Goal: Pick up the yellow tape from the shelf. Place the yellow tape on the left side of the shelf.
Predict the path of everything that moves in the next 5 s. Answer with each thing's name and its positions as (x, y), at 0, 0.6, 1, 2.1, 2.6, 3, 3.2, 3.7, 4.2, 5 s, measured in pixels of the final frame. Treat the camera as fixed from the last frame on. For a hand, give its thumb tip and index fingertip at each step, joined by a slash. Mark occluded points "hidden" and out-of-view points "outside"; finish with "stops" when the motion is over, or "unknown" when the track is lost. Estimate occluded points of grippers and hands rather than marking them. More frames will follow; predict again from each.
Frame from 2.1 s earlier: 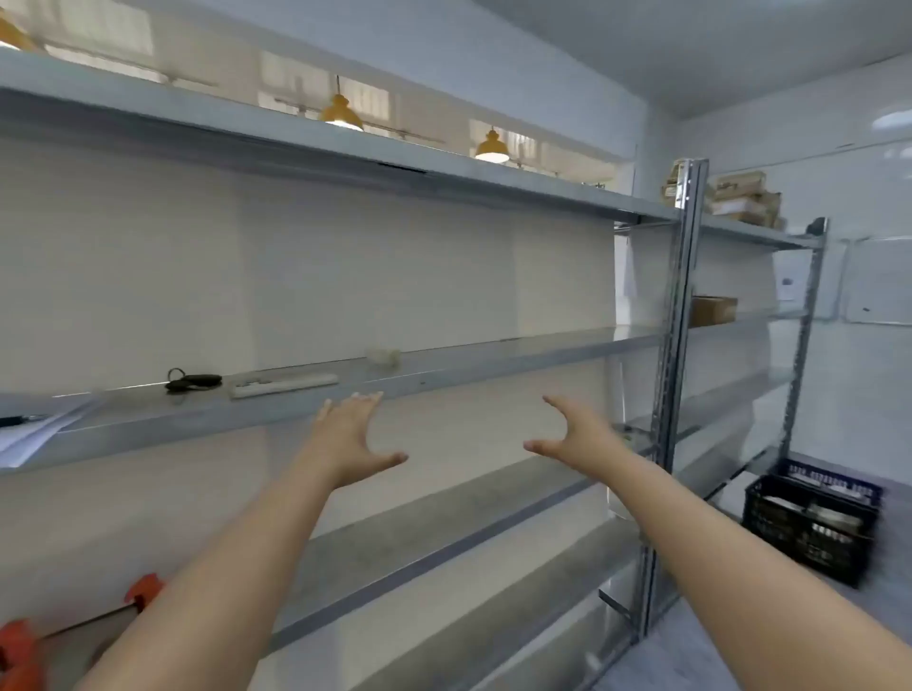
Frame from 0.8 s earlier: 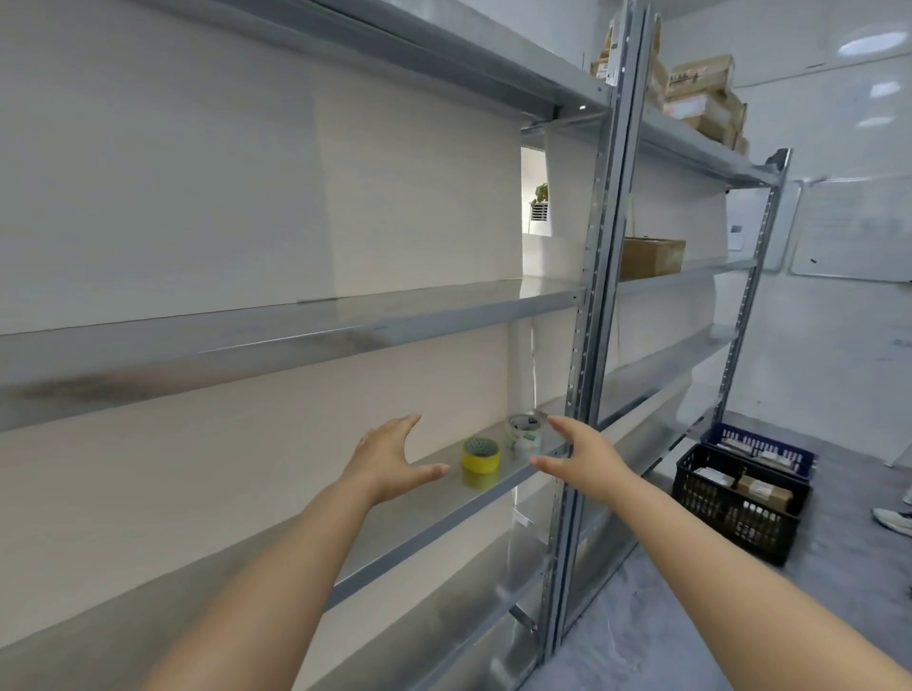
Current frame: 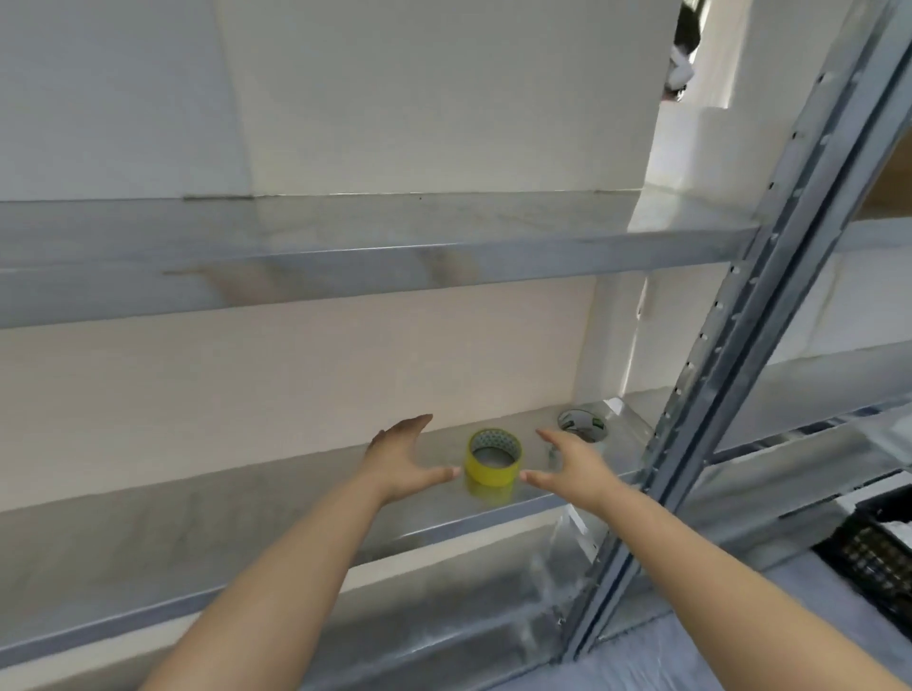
yellow tape roll: (493, 457) (493, 457) (492, 452) (390, 392) (238, 441) (27, 508) outside outside outside outside
left hand: (460, 468)/(430, 411) (482, 497)/(446, 443) (498, 477)/(481, 438) (389, 420)/(362, 376) (239, 478)/(184, 430) (16, 557)/outside outside outside outside outside
right hand: (516, 473)/(537, 425) (507, 488)/(525, 438) (501, 477)/(503, 440) (406, 422)/(408, 377) (262, 472)/(257, 417) (63, 541)/(66, 472) outside outside outside outside

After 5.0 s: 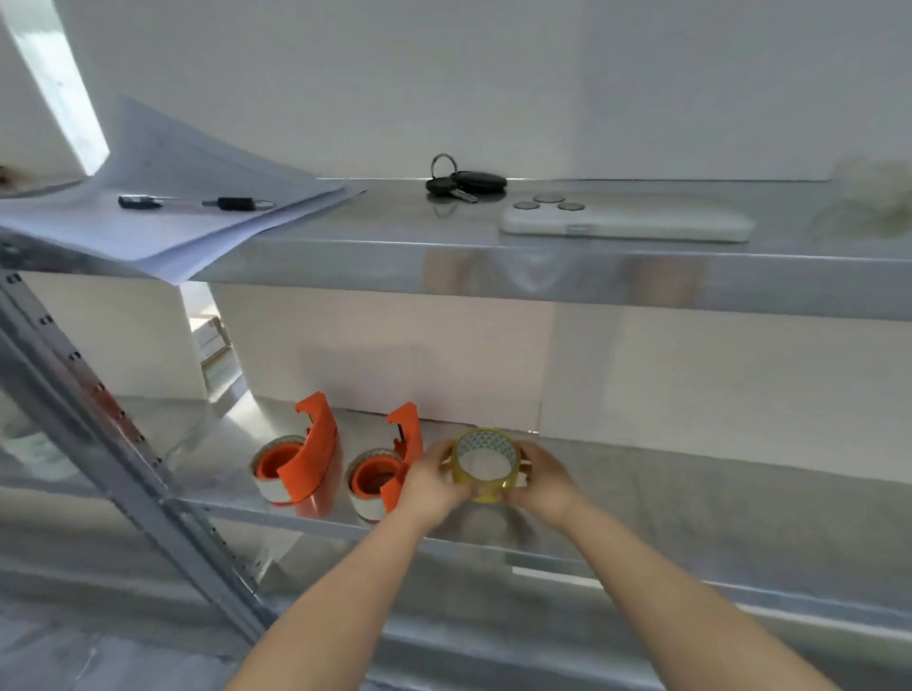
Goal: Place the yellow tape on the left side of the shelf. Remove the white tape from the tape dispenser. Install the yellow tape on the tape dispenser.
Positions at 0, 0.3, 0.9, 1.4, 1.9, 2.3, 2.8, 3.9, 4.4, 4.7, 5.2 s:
yellow tape roll: (484, 463) (502, 490) (499, 504) (499, 504) (499, 504) (499, 504) (499, 504) (499, 504) (499, 504) (500, 502) (527, 435)
white tape roll: (375, 483) (375, 483) (375, 483) (375, 483) (380, 472) (372, 440) (405, 430) (578, 495) (579, 507) stops
orange tape dispenser: (395, 460) (395, 460) (395, 460) (395, 460) (402, 448) (408, 422) (449, 402) (451, 424) (462, 426) (457, 428) (433, 429)
left hand: (483, 487)/(463, 442) (500, 519)/(481, 469) (488, 507)/(456, 441) (354, 479)/(339, 483) (369, 469)/(363, 477) (363, 432)/(365, 434) (393, 397)/(423, 403) (391, 435)/(404, 429) (403, 436)/(418, 430) (391, 436)/(409, 432) (368, 431)/(391, 429)
right hand: (479, 493)/(491, 451) (503, 520)/(514, 481) (478, 502)/(517, 445) (365, 519)/(384, 450) (387, 489)/(387, 459) (416, 473)/(421, 425) (404, 448)/(411, 438) (587, 505)/(587, 505) (551, 527)/(546, 482) (514, 531)/(501, 507) (538, 448)/(539, 453)

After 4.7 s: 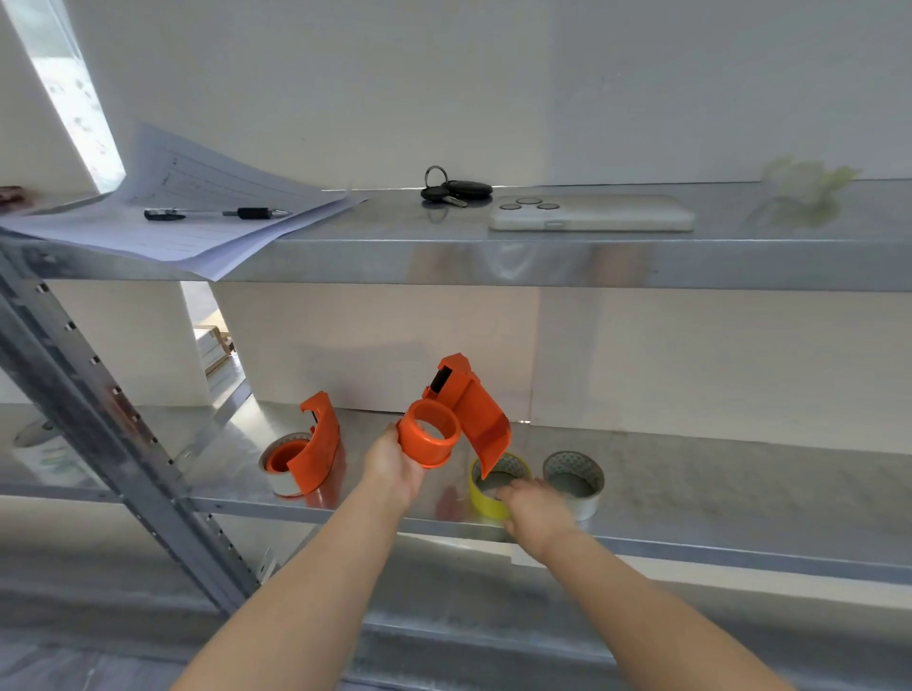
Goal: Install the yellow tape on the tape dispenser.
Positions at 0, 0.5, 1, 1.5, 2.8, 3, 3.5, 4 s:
yellow tape roll: (497, 484) (520, 419) (457, 414) (445, 428) (451, 435) (453, 432) (453, 446) (459, 441)
orange tape dispenser: (456, 416) (433, 419) (462, 429) (462, 438) (459, 475) (462, 469) (471, 465) (476, 450)
left hand: (395, 424)/(412, 420) (374, 421)/(395, 420) (412, 383)/(456, 400) (475, 435)/(441, 416) (467, 455)/(444, 423) (468, 452)/(443, 418) (468, 467)/(449, 433) (473, 464)/(448, 439)
right hand: (511, 509)/(498, 489) (530, 429)/(532, 435) (468, 440)/(468, 431) (464, 459)/(471, 440) (476, 390)/(474, 400) (486, 381)/(484, 388) (521, 355)/(516, 365) (532, 371)/(526, 374)

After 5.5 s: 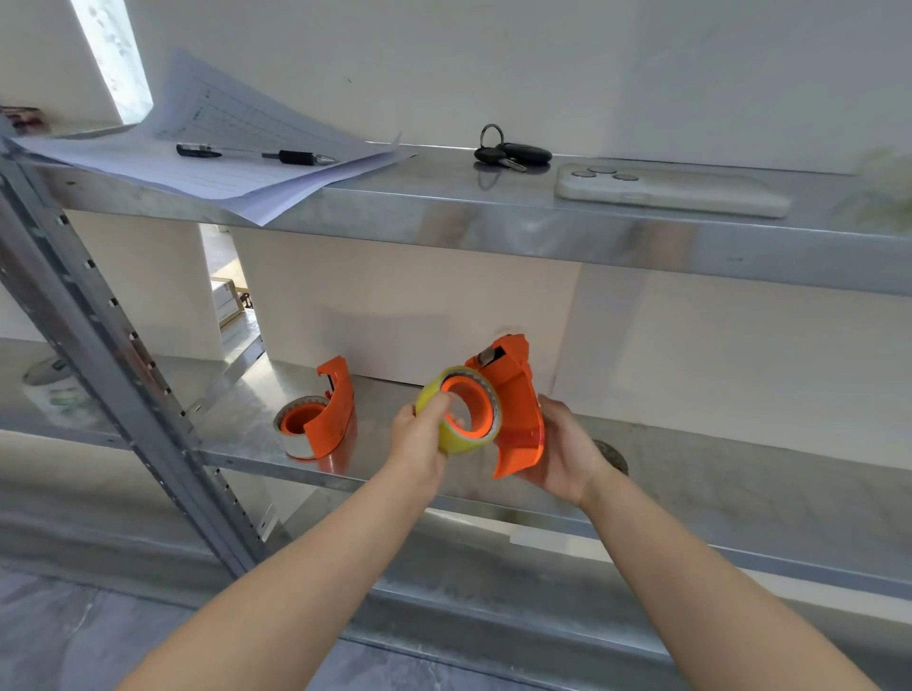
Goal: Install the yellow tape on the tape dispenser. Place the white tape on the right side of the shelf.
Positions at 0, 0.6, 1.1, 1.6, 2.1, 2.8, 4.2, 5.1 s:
yellow tape roll: (459, 410) (450, 447) (431, 454) stops
white tape roll: (608, 462) (608, 462) (608, 462) (608, 462) (598, 469) (702, 481) outside outside
orange tape dispenser: (502, 403) (471, 430) (449, 435) stops
left hand: (450, 397)/(443, 401) (435, 425)/(434, 456) (416, 433)/(413, 463) (454, 407)/(430, 400) (580, 474)/(561, 435) (690, 507)/(677, 461) outside outside
right hand: (526, 394)/(496, 406) (482, 422)/(472, 431) (462, 424)/(450, 434) (481, 419)/(503, 408) (596, 464)/(623, 432) (679, 500)/(714, 472) outside outside

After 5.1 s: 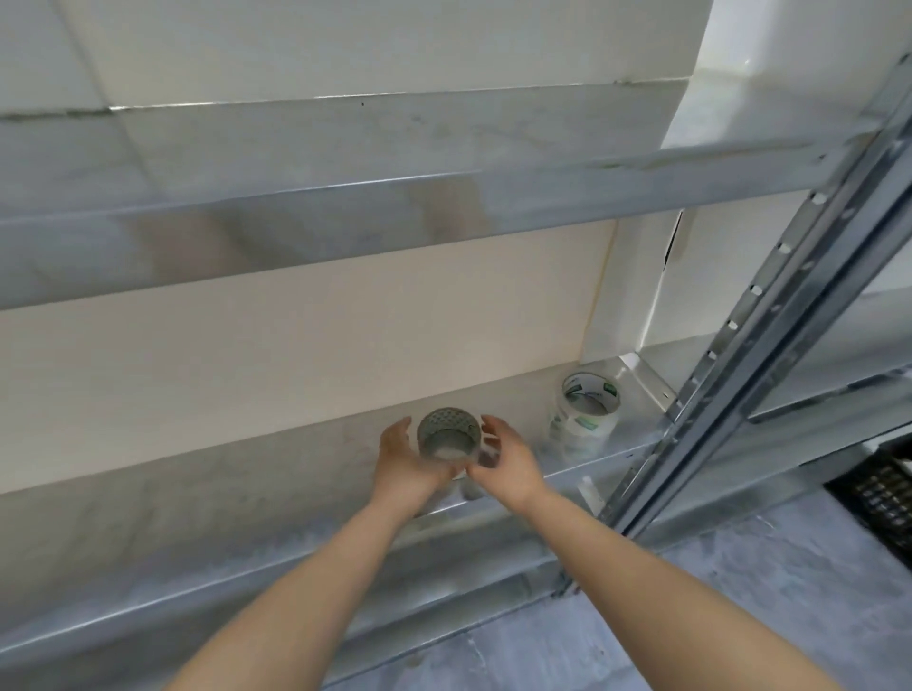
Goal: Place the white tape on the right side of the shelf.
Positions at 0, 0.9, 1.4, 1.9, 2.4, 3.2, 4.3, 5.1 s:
clear tape roll with green-printed core: (586, 406) (587, 403) (576, 382) (465, 370) (327, 411) outside outside outside
left hand: (469, 462)/(426, 425) (603, 437)/(570, 381) (582, 413)/(565, 374) (475, 404)/(450, 364) (342, 446)/(310, 411) outside outside outside
right hand: (464, 459)/(479, 420) (594, 431)/(633, 394) (581, 411)/(593, 381) (474, 405)/(481, 362) (346, 447)/(345, 398) outside outside outside

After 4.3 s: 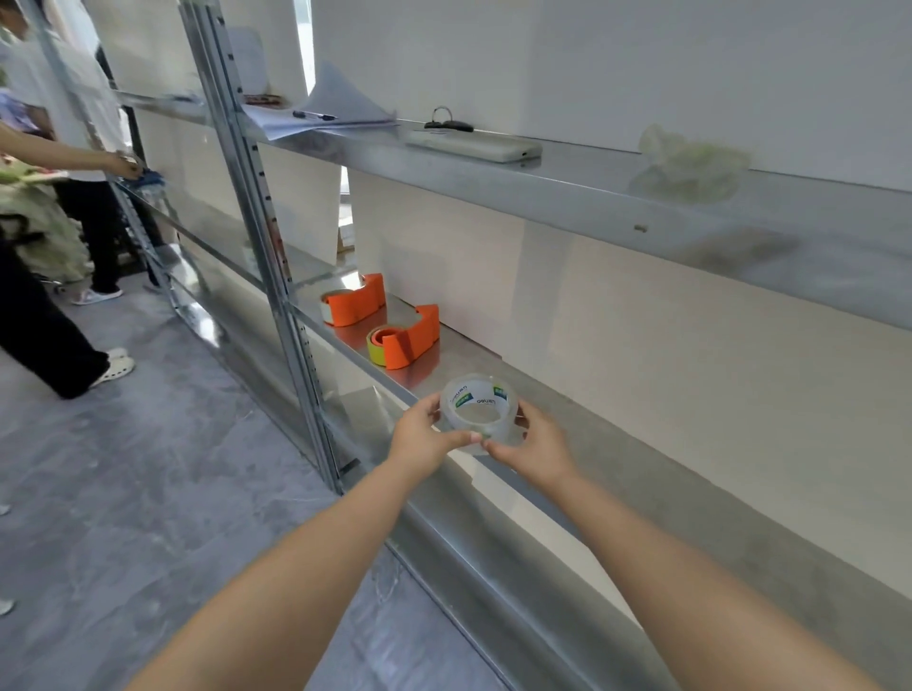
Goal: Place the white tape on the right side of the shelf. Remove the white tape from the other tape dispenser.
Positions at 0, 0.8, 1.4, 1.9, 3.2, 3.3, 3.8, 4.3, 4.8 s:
clear tape roll with green-printed core: (479, 409) (461, 374) (461, 379) stops
orange tape dispenser with white tape: (353, 301) (353, 301) (353, 301) (353, 301) (349, 304) (350, 304) (362, 295) (388, 283) (421, 305)
left hand: (480, 438)/(457, 395) (451, 390)/(439, 356) (440, 386)/(446, 360) (409, 326)/(418, 297) (320, 319)/(335, 294) (321, 322)/(340, 301) (339, 307)/(346, 291) (359, 302)/(367, 280) (392, 330)/(405, 301)
right hand: (479, 441)/(492, 405) (445, 389)/(464, 365) (437, 388)/(471, 376) (401, 327)/(443, 318) (319, 308)/(345, 290) (319, 308)/(344, 295) (339, 297)/(355, 291) (367, 293)/(377, 287) (394, 317)/(403, 305)

